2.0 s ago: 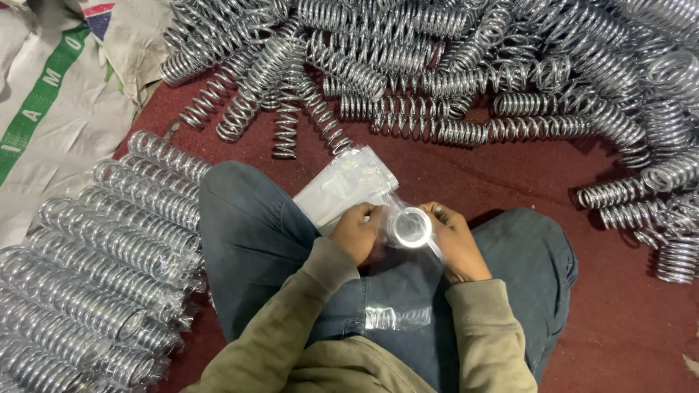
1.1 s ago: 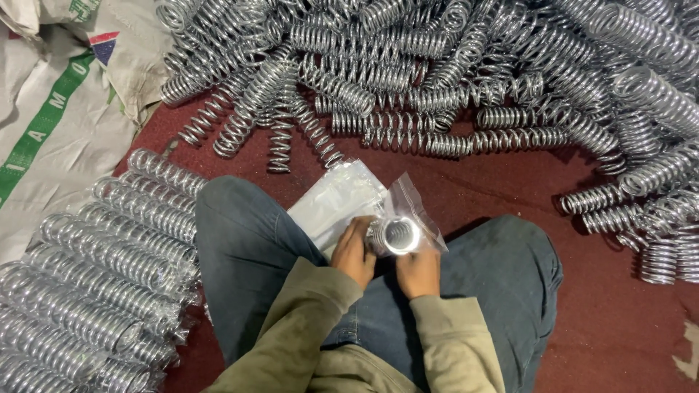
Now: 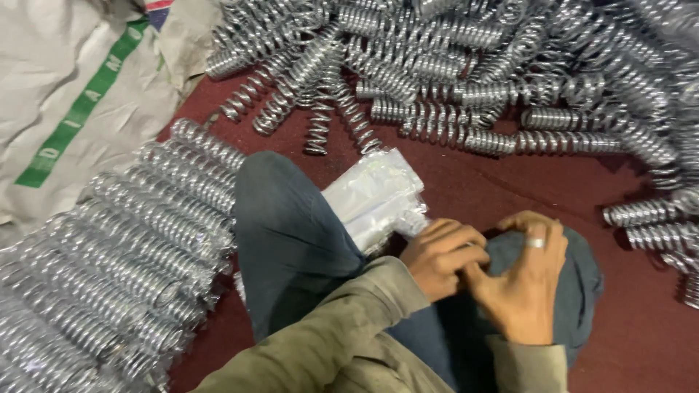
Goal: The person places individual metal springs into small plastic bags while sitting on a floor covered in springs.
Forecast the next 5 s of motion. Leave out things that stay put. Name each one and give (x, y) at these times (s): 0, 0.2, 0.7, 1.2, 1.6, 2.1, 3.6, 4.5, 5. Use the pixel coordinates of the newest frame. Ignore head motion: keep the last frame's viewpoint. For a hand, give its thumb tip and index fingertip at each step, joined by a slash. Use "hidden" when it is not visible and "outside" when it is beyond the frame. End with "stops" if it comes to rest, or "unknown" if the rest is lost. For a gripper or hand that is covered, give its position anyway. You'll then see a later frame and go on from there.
chrome coil spring: (437, 242) (429, 247) (195, 129) (149, 193) stops
chrome coil spring: (459, 133) (459, 133) (459, 133) (459, 133) (445, 136) (437, 164) (417, 224) (417, 224) (427, 225)
small clear plastic bag: (435, 240) (426, 245) (192, 127) (149, 193) stops
small clear plastic bag: hidden hidden hidden hidden hidden (348, 193) (344, 353) (366, 301) (413, 236)
left hand: (472, 261)/(484, 260) (461, 264)/(486, 254) (246, 162)/(249, 146) (227, 233)/(228, 186) (329, 200)/(321, 188) (346, 199)/(334, 190) (411, 292)/(416, 286) (389, 230)/(394, 238) (411, 213)/(413, 220)
right hand: (478, 254)/(506, 232) (473, 258)/(470, 224) (433, 268)/(434, 256) (427, 177)/(446, 143) (422, 181)/(439, 146) (436, 151)/(449, 160) (420, 284)/(423, 281) (429, 257)/(423, 264) (436, 213)/(427, 224)

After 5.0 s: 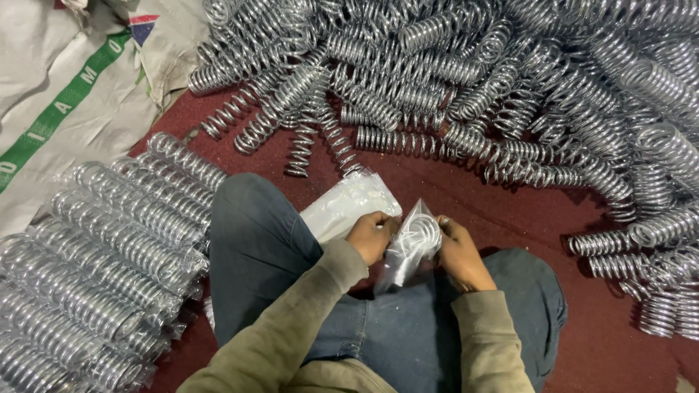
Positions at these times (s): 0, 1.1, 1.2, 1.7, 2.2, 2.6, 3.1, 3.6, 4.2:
chrome coil spring: (415, 237) (422, 218) (419, 229) (420, 264) (328, 225) (79, 230) (89, 237) stops
chrome coil spring: (336, 142) (336, 142) (336, 142) (336, 142) (336, 142) (336, 142) (322, 129) (388, 242) (402, 264)
small clear plastic bag: (407, 247) (425, 215) (422, 227) (417, 263) (325, 226) (78, 230) (89, 237) stops
small clear plastic bag: hidden hidden hidden hidden hidden hidden hidden (348, 193) (358, 205)
left hand: (399, 225)/(400, 232) (425, 247)/(397, 226) (417, 274)/(402, 229) (456, 271)/(458, 274) (343, 238)/(362, 222) (166, 284)/(146, 246) (293, 250)/(284, 225) (343, 191)/(322, 168) (366, 188)/(366, 188)
right hand: (424, 226)/(416, 236) (392, 275)/(427, 238) (414, 277)/(428, 236) (452, 272)/(468, 263) (404, 277)/(411, 248) (379, 277)/(379, 259) (330, 169)/(336, 159) (393, 221)/(403, 226) (385, 234)/(424, 195)

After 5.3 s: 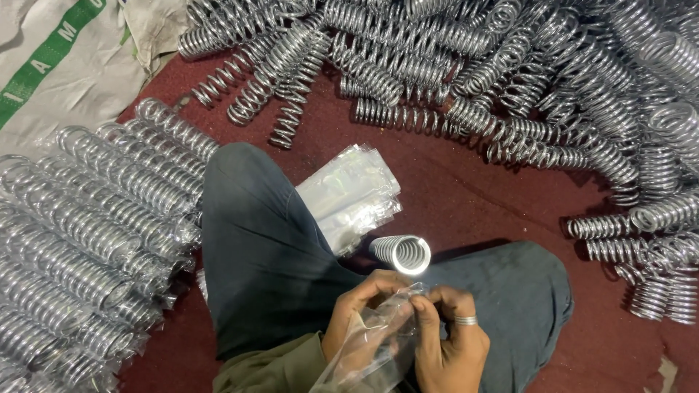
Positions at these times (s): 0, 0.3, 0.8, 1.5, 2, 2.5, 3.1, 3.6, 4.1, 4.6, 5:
chrome coil spring: (401, 253) (401, 253) (401, 253) (402, 252) (408, 263) (414, 242) (400, 291) (222, 177) (31, 266) stops
chrome coil spring: (488, 127) (488, 127) (488, 127) (488, 127) (488, 127) (488, 127) (488, 127) (488, 127) (488, 127) (452, 183) (428, 193)
small clear plastic bag: (371, 344) (359, 353) (370, 317) (391, 246) (411, 255) (414, 241) (399, 292) (222, 175) (31, 266) stops
left hand: (410, 307)/(410, 299) (377, 315)/(383, 342) (392, 259)/(394, 270) (374, 242)/(362, 236) (392, 268)/(393, 234) (412, 281)/(399, 221) (458, 319)/(452, 305) (269, 200)/(271, 189) (218, 225)/(204, 193) (309, 188)/(297, 180) (327, 184)/(318, 163)
right hand: (420, 299)/(427, 304) (413, 302)/(413, 319) (433, 256)/(434, 269) (388, 239)/(391, 234) (385, 278)/(400, 254) (418, 259)/(418, 236) (453, 296)/(445, 238) (392, 290)/(404, 262) (437, 190)/(455, 163) (451, 210)/(474, 186) (461, 224)/(463, 194)

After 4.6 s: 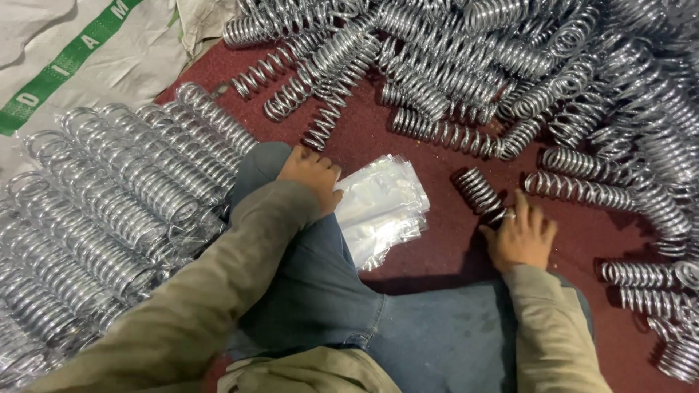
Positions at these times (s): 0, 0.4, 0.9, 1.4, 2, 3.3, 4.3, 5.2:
chrome coil spring: (488, 204) (463, 212) (424, 244) (436, 260) (447, 260) (447, 260) (447, 260) (434, 248)
small clear plastic bag: (371, 191) (376, 188) (373, 186) (411, 203) (403, 359) (385, 375) (429, 317) (440, 235)
left hand: (342, 190)/(330, 180) (356, 186)/(350, 164) (332, 166)/(339, 162) (392, 172)/(403, 164) (413, 339)/(417, 351) (432, 325)/(431, 326) (433, 261)/(431, 279) (407, 235)/(396, 239)
right hand: (482, 231)/(510, 210) (494, 248)/(500, 217) (417, 251)/(438, 222) (417, 259)/(455, 229) (492, 302)/(476, 301) (461, 327)/(460, 336) (465, 298)/(458, 299) (437, 246)/(437, 231)

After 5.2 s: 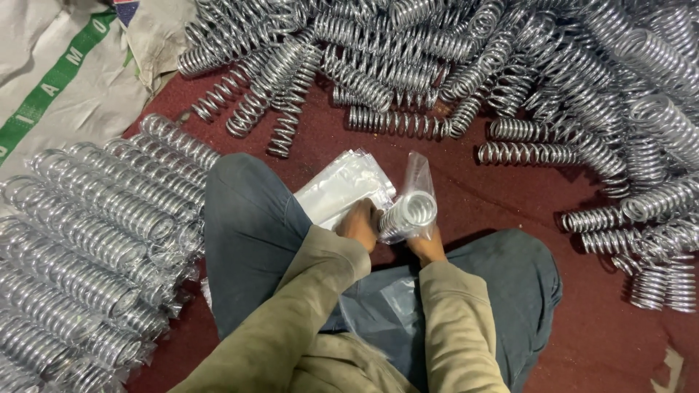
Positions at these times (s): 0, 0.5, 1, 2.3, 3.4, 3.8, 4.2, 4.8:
chrome coil spring: (406, 215) (414, 209) (412, 242) (396, 253) (58, 247) hidden hidden hidden
chrome coil spring: (399, 123) (399, 123) (399, 123) (399, 123) (399, 123) (399, 123) (392, 125) (405, 153)
small clear plastic bag: (410, 202) (421, 199) (411, 242) (397, 252) (58, 247) hidden hidden hidden
small clear plastic bag: (382, 322) (382, 322) (382, 322) (382, 322) (382, 322) (382, 322) (382, 322) (385, 264)
left hand: (381, 210)/(373, 216) (403, 236)/(392, 205) (421, 261)/(415, 219) (410, 254)/(422, 236) (137, 310)/(118, 262) (129, 292)/(97, 290) (70, 320)/(17, 325) (391, 246)/(389, 230)
right hand: (407, 210)/(406, 198) (398, 251)/(407, 225) (442, 199)/(422, 198) (403, 255)/(401, 254) (380, 306)/(383, 275) (429, 163)/(439, 153) (430, 142)/(442, 135) (408, 152)/(429, 151)

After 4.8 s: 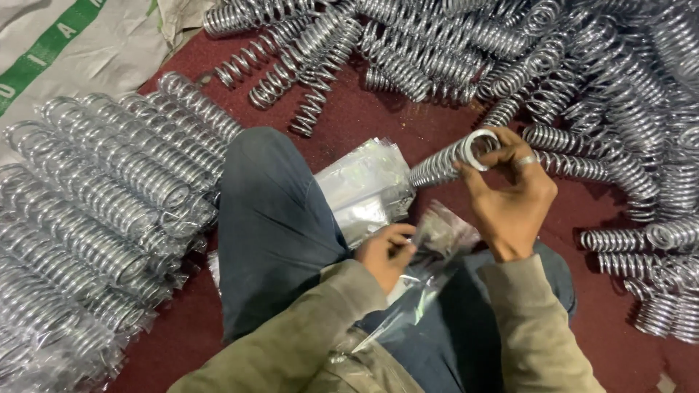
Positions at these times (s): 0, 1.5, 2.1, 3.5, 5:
chrome coil spring: (453, 159) (456, 210) (456, 210) (433, 212) (439, 220)
small clear plastic bag: (413, 273) (432, 342) (476, 260) (420, 182) (468, 208)
left hand: (414, 251)/(414, 234) (427, 278)/(444, 311) (451, 184)/(450, 195) (419, 189)/(414, 199) (408, 235)/(414, 206)
right hand: (457, 159)/(483, 162) (480, 278)/(470, 287) (486, 192)/(481, 196) (444, 219)/(450, 207) (443, 251)/(448, 232)

